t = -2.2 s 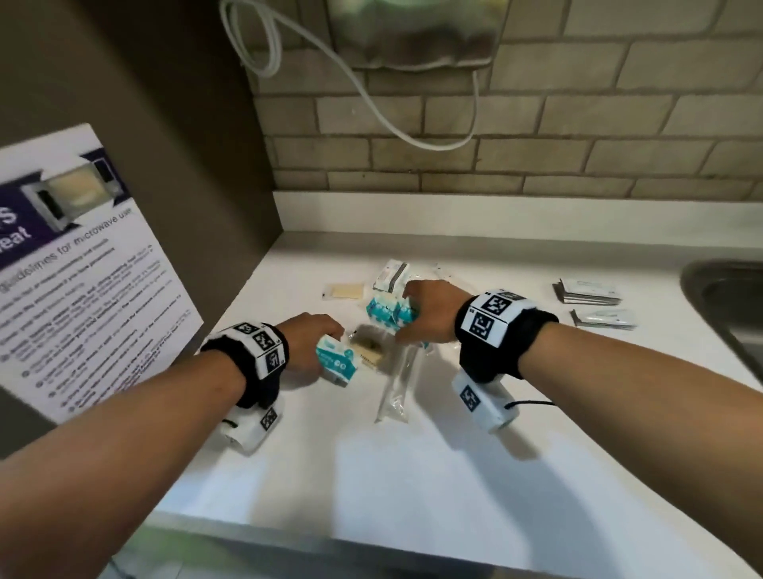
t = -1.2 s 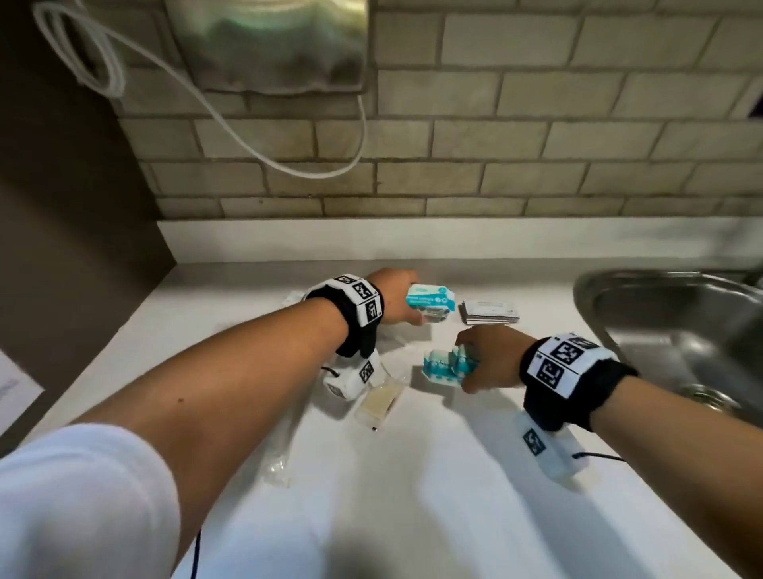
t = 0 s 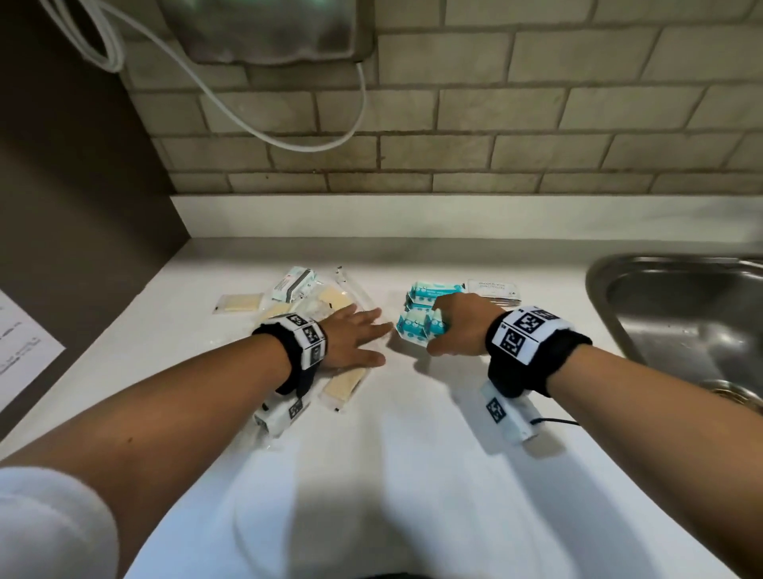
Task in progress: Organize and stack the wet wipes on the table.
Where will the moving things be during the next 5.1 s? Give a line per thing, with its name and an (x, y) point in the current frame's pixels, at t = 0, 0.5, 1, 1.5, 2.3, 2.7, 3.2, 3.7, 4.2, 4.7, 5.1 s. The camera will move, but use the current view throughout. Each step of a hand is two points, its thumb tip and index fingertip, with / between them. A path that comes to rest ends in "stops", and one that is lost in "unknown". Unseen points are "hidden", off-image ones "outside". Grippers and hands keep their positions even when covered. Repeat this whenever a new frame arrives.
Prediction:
teal wet wipe pack: (436, 290) (436, 290) (443, 289) (428, 272) (405, 266) (425, 277) (435, 291) (433, 292) (427, 294) stops
teal wet wipe pack: (423, 320) (380, 322) (432, 333) (428, 324) (415, 331) (418, 330) (419, 330) (420, 330) (429, 332) stops
teal wet wipe pack: (414, 332) (372, 334) (421, 347) (416, 336) (416, 377) (422, 363) (420, 356) (428, 358) (436, 357) stops
left hand: (386, 358)/(390, 323) (336, 343)/(340, 322) (430, 306)/(439, 266) (417, 293)/(420, 269) (394, 284)/(398, 257) (415, 284)/(419, 272) (432, 300)/(426, 278) (428, 293)/(422, 276) (411, 309)/(405, 284) stops
right hand: (426, 348)/(431, 318) (384, 349)/(389, 313) (437, 357)/(442, 333) (426, 359)/(426, 312) (414, 395)/(411, 327) (421, 375)/(421, 324) (421, 369)/(419, 321) (424, 368)/(420, 320) (441, 305)/(432, 282) (443, 309)/(433, 289) (443, 308)/(433, 290)

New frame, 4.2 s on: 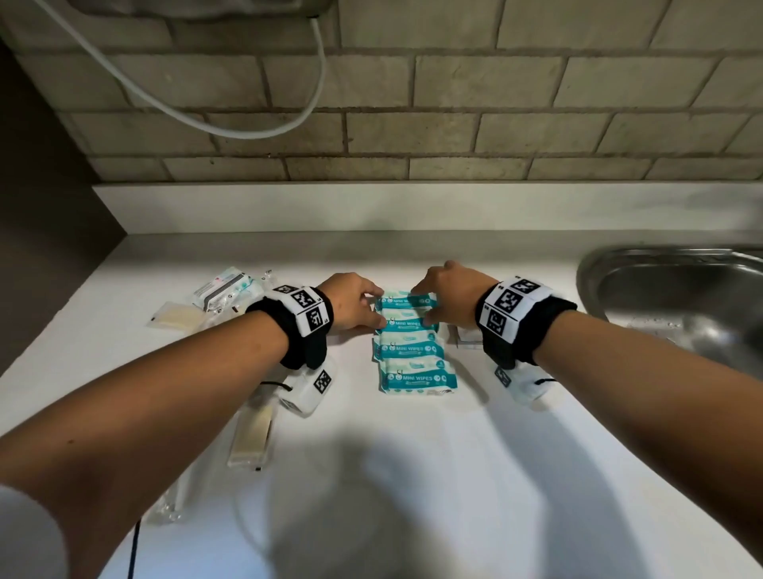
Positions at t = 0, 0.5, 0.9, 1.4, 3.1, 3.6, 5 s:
teal wet wipe pack: (409, 347) (409, 347) (409, 347) (393, 352) (411, 343) stops
left hand: (388, 322)/(380, 290) (388, 323)/(384, 290) (389, 322)/(384, 291) (396, 346)/(406, 325) unknown
right hand: (421, 317)/(410, 289) (423, 320)/(411, 295) (423, 320)/(412, 297) (412, 384)/(404, 364) unknown

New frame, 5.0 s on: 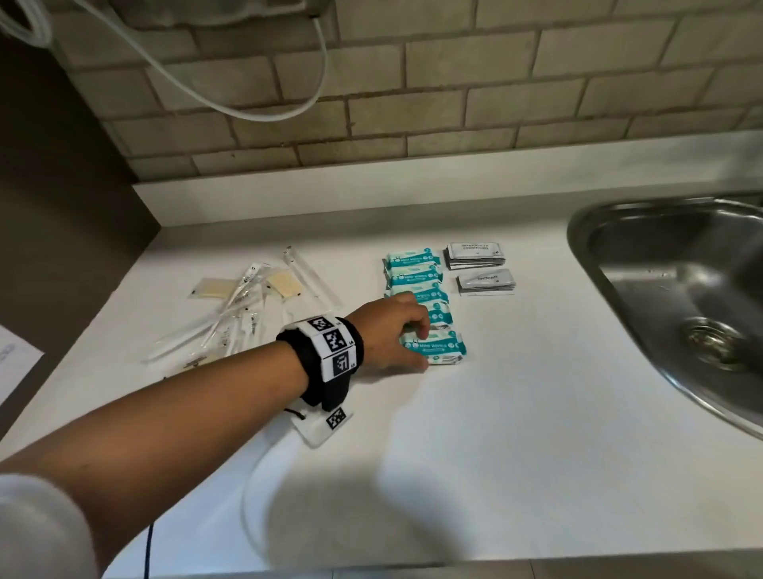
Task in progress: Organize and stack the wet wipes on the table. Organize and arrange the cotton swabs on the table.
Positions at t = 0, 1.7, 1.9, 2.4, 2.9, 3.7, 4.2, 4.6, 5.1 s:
long clear swab packet: (310, 278) (310, 278) (310, 278) (338, 275) (239, 297) (246, 298) (279, 291) (344, 269) (338, 273)
long clear swab packet: (231, 383) (231, 383) (231, 383) (231, 383) (231, 383) (219, 325) (259, 306) (326, 277) (321, 278)
long clear swab packet: (216, 395) (216, 395) (216, 395) (216, 395) (216, 395) (227, 312) (271, 286) (334, 264) (327, 266)
long clear swab packet: hidden hidden hidden (208, 311) (203, 280) (187, 304) hidden hidden hidden
beige gauze pad packet: (290, 371) (290, 371) (290, 371) (290, 371) (290, 371) (290, 371) (290, 371) (291, 365) (306, 333)
beige gauze pad packet: (285, 284) (285, 284) (285, 284) (285, 284) (285, 284) (285, 284) (285, 284) (285, 284) (302, 274)
flat white plastic packets: (244, 325) (244, 325) (244, 325) (244, 325) hidden hidden hidden (239, 302) (258, 276)

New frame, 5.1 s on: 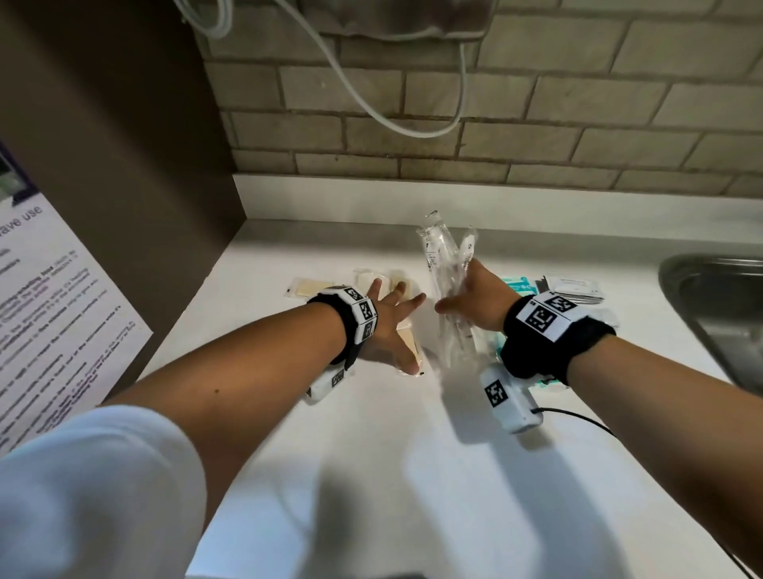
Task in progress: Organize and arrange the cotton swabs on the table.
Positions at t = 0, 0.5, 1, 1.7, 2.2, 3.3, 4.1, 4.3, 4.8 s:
long clear swab packet: (453, 293) (421, 292) (387, 299) (438, 326) (432, 328) (451, 320) (487, 334) (481, 324) (466, 300)
long clear swab packet: (445, 296) (413, 298) (374, 306) (428, 329) (426, 328) (456, 335) (474, 333) (474, 329) (440, 297)
long clear swab packet: (441, 283) (411, 284) (373, 292) (399, 321) (398, 331) (413, 321) (447, 335) (443, 332) (418, 292)
long clear swab packet: hidden hidden hidden (391, 327) (394, 321) (414, 350) stops
long clear swab packet: hidden hidden hidden (388, 324) (375, 323) (373, 291) stops
long clear swab packet: hidden hidden hidden (385, 320) (371, 319) (349, 285) (349, 285) (349, 285) (359, 334)
beige gauze pad packet: (407, 346) (350, 332) (286, 333) hidden hidden hidden (284, 322) (284, 322) hidden
beige gauze pad packet: (403, 286) (361, 293) (290, 287) stops
flat white plastic packets: (372, 284) (326, 284) (250, 286) (252, 299) stops
left hand: (417, 372)/(421, 294) (350, 350)/(371, 305) (284, 352)/(308, 299) (392, 306)/(383, 297) (391, 301)/(373, 292) (429, 320)/(406, 322) (437, 342)/(437, 326) (431, 340)/(433, 321) (385, 332)/(367, 314)
right hand: (432, 306)/(454, 277) (408, 304)/(426, 278) (369, 312)/(389, 285) (416, 320)/(444, 304) (411, 320)/(445, 309) (448, 336)/(455, 326) (466, 336)/(456, 301) (447, 356)/(439, 316) (411, 344)/(416, 321)

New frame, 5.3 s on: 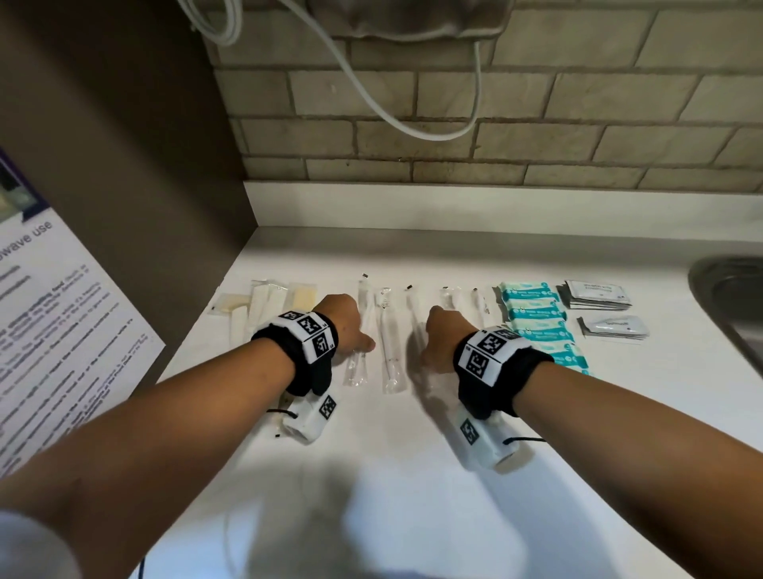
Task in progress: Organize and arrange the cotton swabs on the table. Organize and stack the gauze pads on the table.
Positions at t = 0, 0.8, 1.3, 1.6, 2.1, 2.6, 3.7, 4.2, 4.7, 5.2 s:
long clear swab packet: (417, 328) (420, 295) stops
long clear swab packet: (390, 340) (396, 333) (378, 331) (386, 332) (399, 326) (400, 321) (380, 289) stops
long clear swab packet: (359, 332) (352, 315) (361, 331) (366, 331) (374, 333) (375, 329) (372, 290) stops
beige gauze pad packet: (295, 337) (295, 337) (295, 337) (295, 337) (295, 337) (295, 337) (295, 337) (290, 340) (319, 325) (300, 298)
flat white plastic packets: (265, 306) (265, 306) (265, 306) (265, 306) (265, 306) (265, 306) (259, 318) (246, 312) (243, 320) (229, 337)
left hand: (376, 347)/(352, 336) (364, 331)/(348, 321) (378, 341)/(357, 348) (389, 336)/(360, 338) (377, 349)/(373, 303) (381, 345)/(376, 302) (273, 310)/(250, 316) (269, 347)/(235, 328) (252, 358)/(251, 343) (262, 360)/(252, 346)
right hand: (432, 353)/(434, 329) (381, 355)/(396, 331) (406, 347)/(408, 340) (391, 354)/(394, 323) (403, 382)/(406, 352) (399, 371)/(399, 349) (327, 341)/(337, 330) (291, 362)/(310, 325) (328, 350)/(335, 342) (329, 333)/(337, 328)

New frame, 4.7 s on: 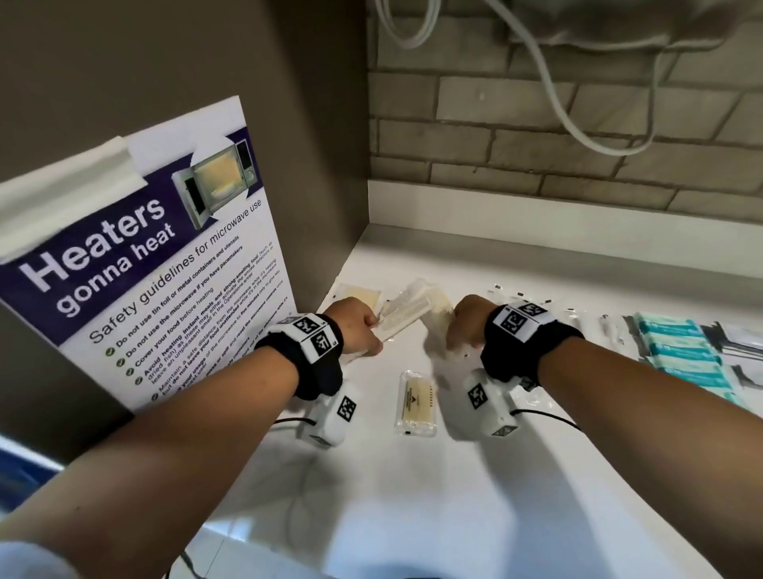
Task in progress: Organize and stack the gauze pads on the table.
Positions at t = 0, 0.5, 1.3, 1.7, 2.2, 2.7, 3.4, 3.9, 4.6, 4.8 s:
beige gauze pad packet: (359, 296) (359, 296) (383, 301) (404, 272) (408, 286) (410, 307) (390, 282) (400, 281) (392, 272) (394, 270)
beige gauze pad packet: (442, 328) (432, 299) (434, 314) (408, 302) (407, 307) (408, 314) (390, 286) (401, 285) (392, 275) (394, 273)
beige gauze packet with logo: (417, 402) (417, 402) (417, 402) (417, 402) (417, 402) (417, 402) (422, 357) (408, 283) (393, 274) (395, 270)
flat white plastic packets: (399, 314) (402, 329) (402, 337) (402, 337) (402, 337) (402, 337) (402, 337) (402, 337) (391, 358) (401, 378)
left hand: (377, 351)/(373, 336) (390, 355)/(376, 339) (381, 310)/(373, 293) (401, 287)/(407, 268) (413, 240)/(415, 277) (406, 295)/(416, 294) (373, 269)/(389, 265) (418, 246)/(416, 277) (378, 265)/(382, 256) (379, 262)/(385, 253)
right hand: (450, 356)/(454, 348) (459, 338)/(466, 335) (443, 327)/(457, 337) (413, 307)/(422, 315) (423, 312)/(429, 304) (424, 318)/(439, 297) (412, 372)/(411, 350) (406, 309)/(418, 283) (421, 364)/(407, 347) (397, 360)/(408, 354)

